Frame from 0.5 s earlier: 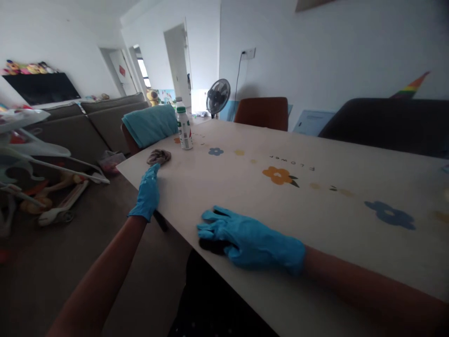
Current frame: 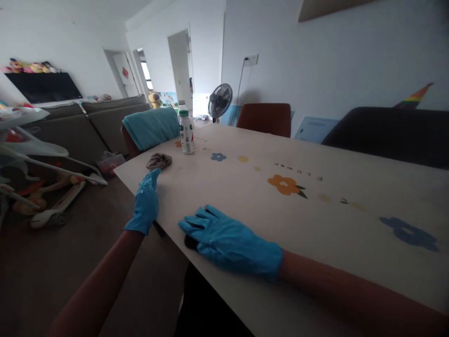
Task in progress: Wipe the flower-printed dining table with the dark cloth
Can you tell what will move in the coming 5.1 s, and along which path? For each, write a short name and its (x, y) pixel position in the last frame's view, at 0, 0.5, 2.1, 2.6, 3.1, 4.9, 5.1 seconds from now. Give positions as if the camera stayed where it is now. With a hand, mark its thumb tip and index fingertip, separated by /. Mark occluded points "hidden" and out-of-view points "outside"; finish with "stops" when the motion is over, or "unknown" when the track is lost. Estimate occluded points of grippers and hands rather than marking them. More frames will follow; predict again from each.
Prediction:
dark cloth: (192, 242) (173, 173) hidden (265, 265) (183, 196) hidden (262, 222)
right hand: (193, 248)/(174, 228) (174, 173)/(176, 165) unknown

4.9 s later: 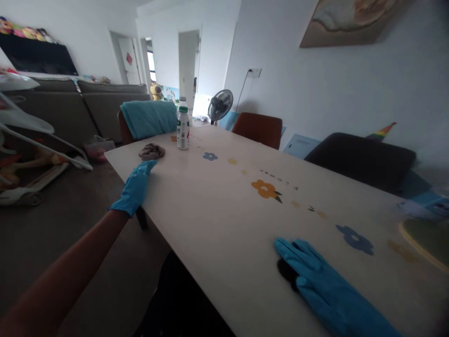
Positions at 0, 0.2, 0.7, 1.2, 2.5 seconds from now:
dark cloth: hidden (241, 219) (186, 164) (179, 171) (176, 248)

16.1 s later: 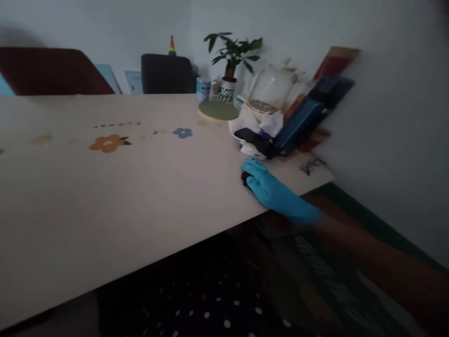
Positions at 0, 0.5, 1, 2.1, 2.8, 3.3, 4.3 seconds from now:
dark cloth: (246, 178) (95, 245) (53, 187) (75, 209) (249, 187) (149, 258) outside
right hand: (245, 183)/(238, 172) (99, 254)/(61, 235) (14, 166)/(7, 179) (50, 210)/(41, 216) (248, 185)/(235, 172) (147, 262)/(110, 276) outside

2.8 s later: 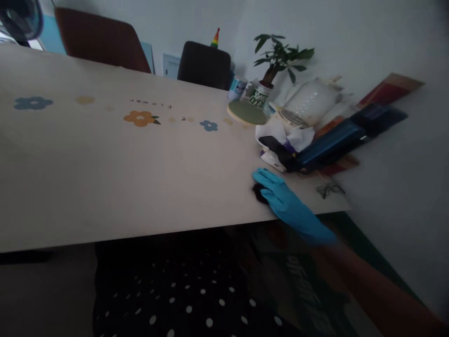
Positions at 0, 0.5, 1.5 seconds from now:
dark cloth: (260, 193) (157, 229) outside
right hand: (260, 191)/(251, 175) (154, 232)/(122, 233) outside

